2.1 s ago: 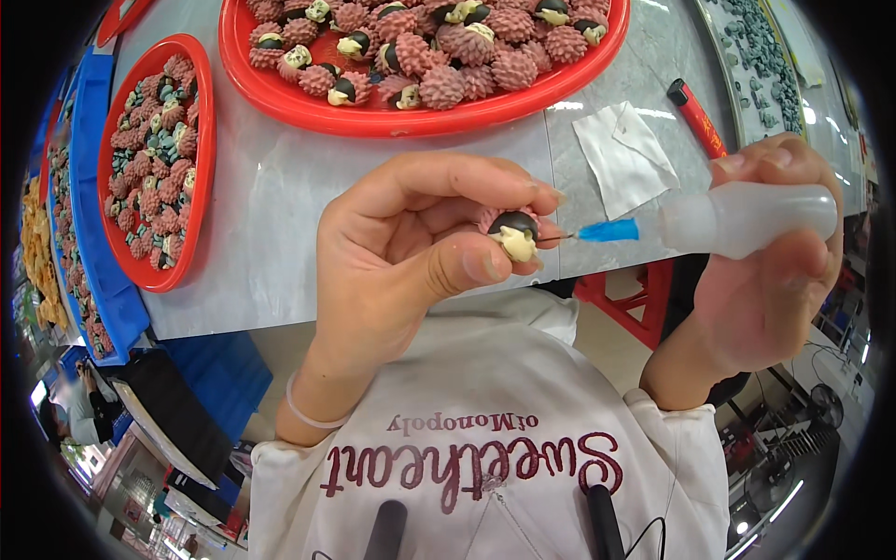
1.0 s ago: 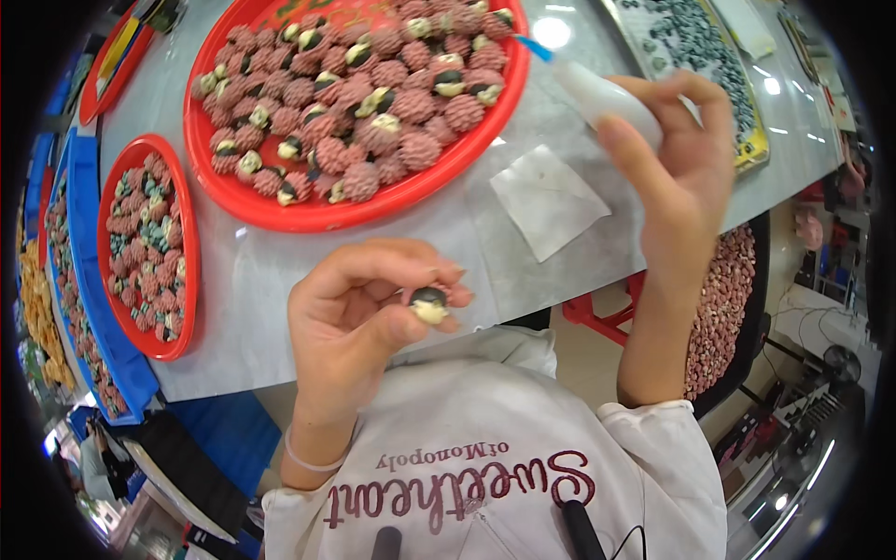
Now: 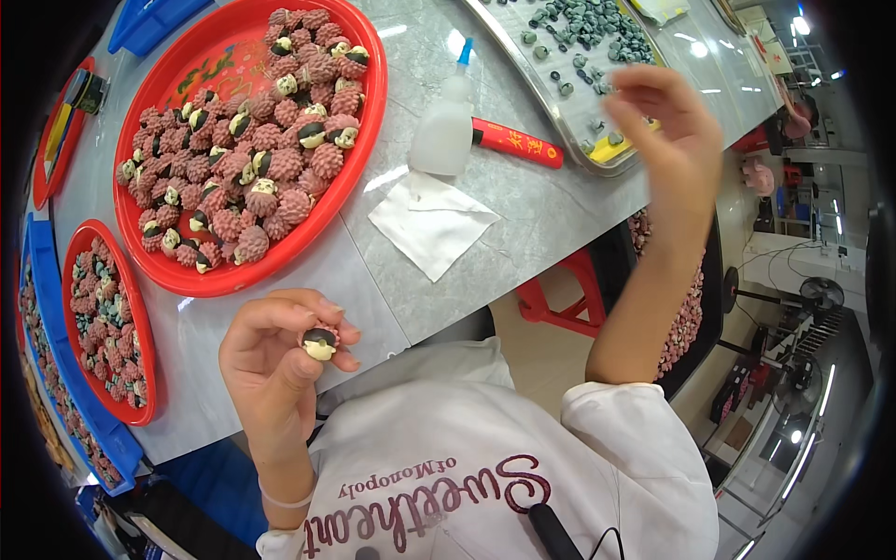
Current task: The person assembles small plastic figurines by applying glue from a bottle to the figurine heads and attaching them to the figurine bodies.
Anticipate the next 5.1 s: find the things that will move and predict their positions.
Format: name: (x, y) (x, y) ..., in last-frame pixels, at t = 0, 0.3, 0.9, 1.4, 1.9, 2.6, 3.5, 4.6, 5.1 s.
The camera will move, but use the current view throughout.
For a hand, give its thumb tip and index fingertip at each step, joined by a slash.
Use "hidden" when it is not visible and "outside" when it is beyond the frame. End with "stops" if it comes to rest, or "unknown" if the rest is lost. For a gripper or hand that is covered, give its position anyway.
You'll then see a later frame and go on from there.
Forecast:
glue bottle with blue needle tip: (444, 133) (444, 133) (444, 133) (444, 133) (444, 133) (444, 133) (436, 106) (533, 236) (453, 260)
blue-grey figurine body: hidden (629, 126) (671, 128) (516, 221) (349, 335) (341, 334) hidden hidden hidden
right hand: (613, 105)/(619, 75) (643, 126)/(639, 115) (685, 131)/(668, 108) (544, 214)/(503, 180) (362, 360)/(366, 296) (354, 357)/(343, 333) (427, 105)/(425, 82) (630, 248)/(553, 161) (632, 264)/(509, 203)

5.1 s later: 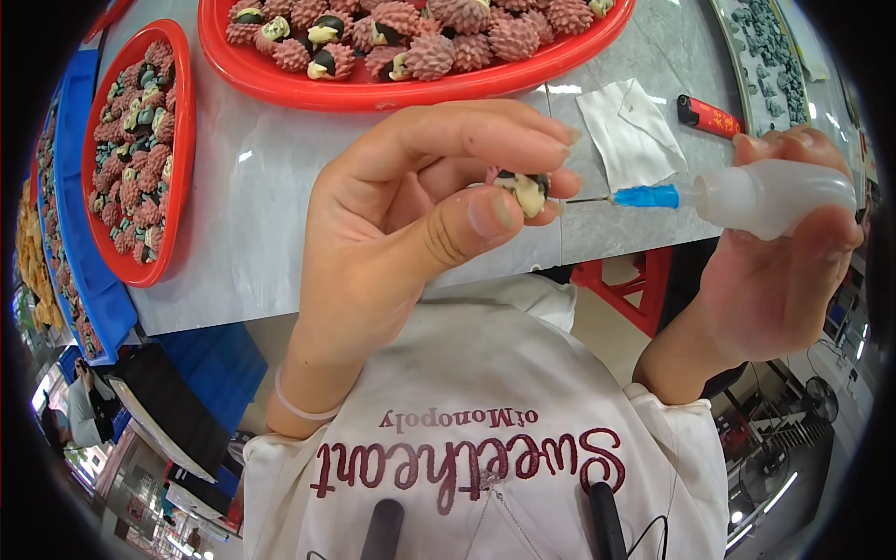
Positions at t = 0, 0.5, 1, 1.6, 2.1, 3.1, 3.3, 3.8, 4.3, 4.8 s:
glue bottle with blue needle tip: (770, 197) (758, 234) (746, 284) (733, 63) (692, 49) stops
pink-haired figurine head: (521, 192) (517, 196) (517, 206) (515, 211) (509, 210) (579, 264) (579, 262) (583, 280) (576, 269) (574, 254)
blue-grey figurine body: hidden hidden hidden hidden hidden (751, 219) (707, 251) (626, 281) (615, 274) (607, 288)
left hand: (520, 204)/(534, 123) (525, 217)/(523, 136) (522, 241)/(512, 161) (501, 231)/(502, 171) (494, 230)/(483, 176) (590, 300)/(555, 185) (597, 303)/(564, 182) (588, 342)/(549, 209) (574, 346)/(545, 230) (577, 331)/(555, 189)
right hand: (847, 279)/(809, 179) (810, 344)/(800, 200) (781, 465)/(821, 268) (730, 83)/(758, 63) (793, 129)/(802, 112) (781, 250)/(756, 166) (724, 297)/(725, 205) (598, 325)/(668, 295) (594, 296)/(661, 280) (570, 339)/(670, 274)

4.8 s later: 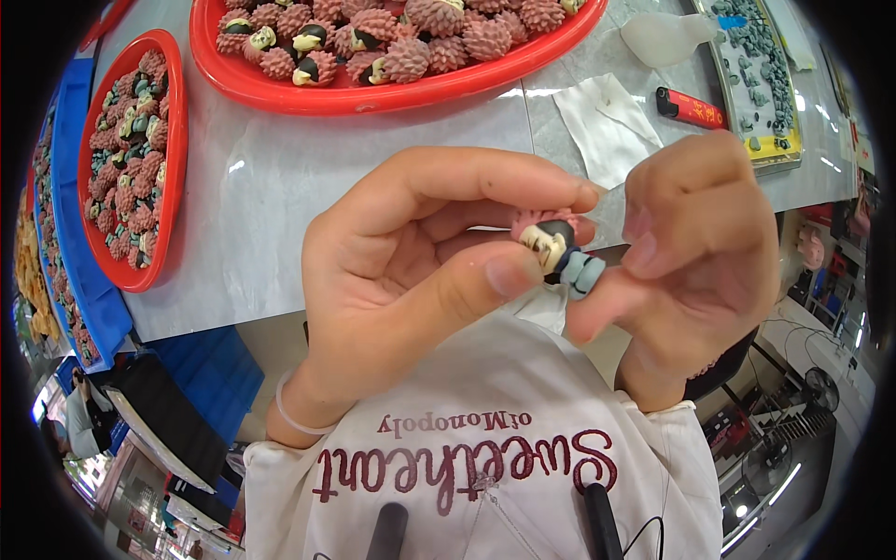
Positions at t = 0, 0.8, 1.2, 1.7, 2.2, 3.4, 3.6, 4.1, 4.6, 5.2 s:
glue bottle with blue needle tip: (665, 38) (665, 38) (665, 38) (665, 38) (665, 38) (717, 152) (727, 192) (752, 227) (683, 39) (681, 42)
pink-haired figurine head: (545, 239) (205, 194) hidden hidden hidden hidden hidden hidden hidden hidden
blue-grey figurine body: (580, 272) (172, 236) hidden hidden hidden hidden hidden hidden hidden hidden
pink-haired figurine head: (315, 69) (315, 69) (315, 69) (315, 69) (335, 8) (468, 192) (476, 194) (460, 191) (462, 204) (496, 191)
left hand: (547, 314)/(526, 179) (122, 287)/(192, 135) (87, 200)/(85, 183) (143, 82)/(145, 52) (314, 46)/(334, 11) (482, 257)/(476, 139) (507, 255)/(487, 145) (487, 255)/(474, 144) (448, 235)/(436, 162) (477, 216)/(468, 151)
right hand: (549, 329)/(648, 258) (628, 334)/(637, 199) (681, 246)/(644, 192) (662, 203)/(646, 190) (744, 129)/(733, 125) (787, 210)/(724, 89) (783, 239)/(736, 110) (777, 354)/(796, 175) (647, 54)/(695, 16) (751, 143)/(755, 134)

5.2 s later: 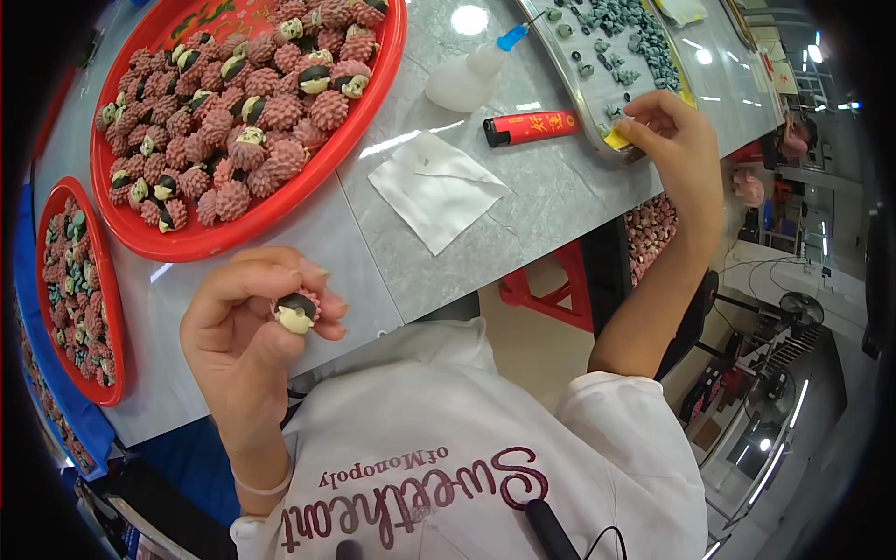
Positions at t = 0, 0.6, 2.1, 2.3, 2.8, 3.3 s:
pink-haired figurine head: (295, 312) (311, 309) (318, 310) (326, 309) (335, 318) (329, 317)
blue-grey figurine body: hidden (611, 118) (478, 206) (426, 259) (346, 321) (323, 326)
left hand: (285, 336)/(290, 270) (297, 348)/(297, 271) (298, 351)/(287, 271) (296, 350)/(287, 266) (286, 370)/(285, 278) (293, 372)/(284, 300)
right hand: (629, 127)/(633, 116) (622, 131)/(620, 109) (520, 221)/(483, 174) (456, 271)/(422, 212) (361, 365)/(354, 309) (341, 339)/(324, 324)

